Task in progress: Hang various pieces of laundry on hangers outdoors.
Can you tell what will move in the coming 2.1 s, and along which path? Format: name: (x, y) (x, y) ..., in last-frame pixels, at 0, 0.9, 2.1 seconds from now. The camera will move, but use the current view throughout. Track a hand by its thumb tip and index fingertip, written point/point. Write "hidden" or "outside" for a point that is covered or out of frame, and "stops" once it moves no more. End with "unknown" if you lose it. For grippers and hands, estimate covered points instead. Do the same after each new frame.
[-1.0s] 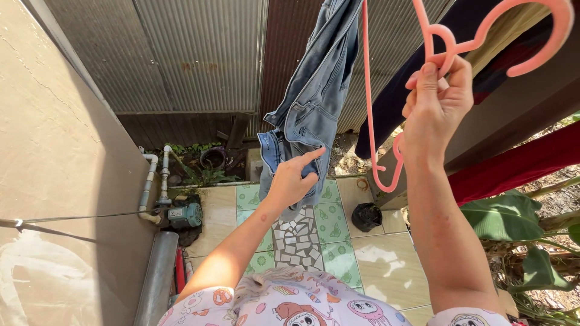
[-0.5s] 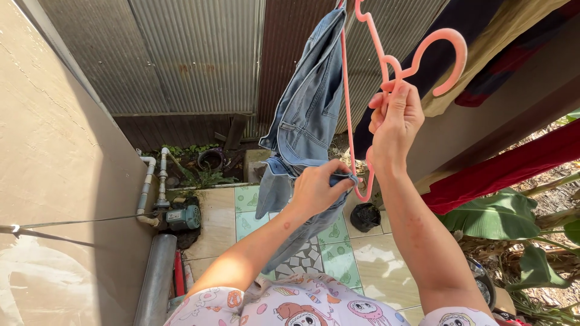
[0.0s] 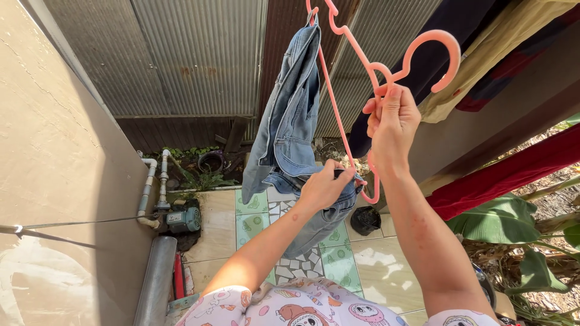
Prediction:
pink plastic hanger: (373, 83) (377, 38) hidden
blue denim jeans: (295, 145) (351, 192) hidden
left hand: (352, 175)/(338, 170) (336, 26)/(315, 35) (416, 50)/outside
right hand: (398, 86)/(379, 93) (445, 104)/(448, 71) unknown

